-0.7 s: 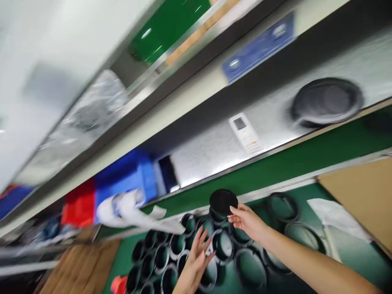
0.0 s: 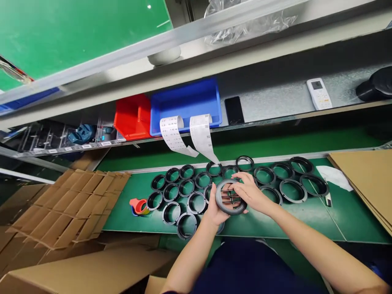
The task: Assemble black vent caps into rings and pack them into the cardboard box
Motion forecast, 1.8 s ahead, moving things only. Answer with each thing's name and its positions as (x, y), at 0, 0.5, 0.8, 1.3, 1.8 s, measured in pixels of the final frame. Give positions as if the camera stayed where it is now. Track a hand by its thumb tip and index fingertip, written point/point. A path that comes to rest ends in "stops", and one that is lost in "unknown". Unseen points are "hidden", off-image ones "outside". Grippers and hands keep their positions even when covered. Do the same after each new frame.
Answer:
black round vent cap: (231, 197) (232, 207) (242, 213) (267, 201) (265, 203)
left hand: (214, 183)/(234, 185) (214, 189)/(236, 191) (234, 196)/(246, 204) (252, 193)/(262, 201) (237, 216)/(241, 219)
right hand: (235, 188)/(228, 189) (247, 202)/(235, 193) (243, 235)/(241, 206) (263, 215)/(267, 187) (260, 208)/(266, 190)

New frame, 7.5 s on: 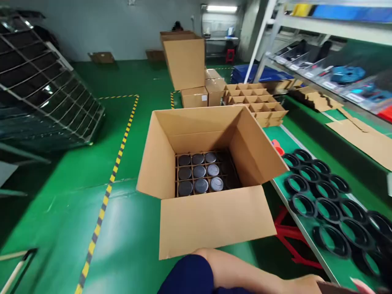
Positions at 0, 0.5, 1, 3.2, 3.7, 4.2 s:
flat cardboard sheet: hidden (264, 167) (241, 146) (198, 149) stops
cardboard grid divider: (252, 98) (252, 98) (252, 98) (255, 84) (258, 62) (192, 125)

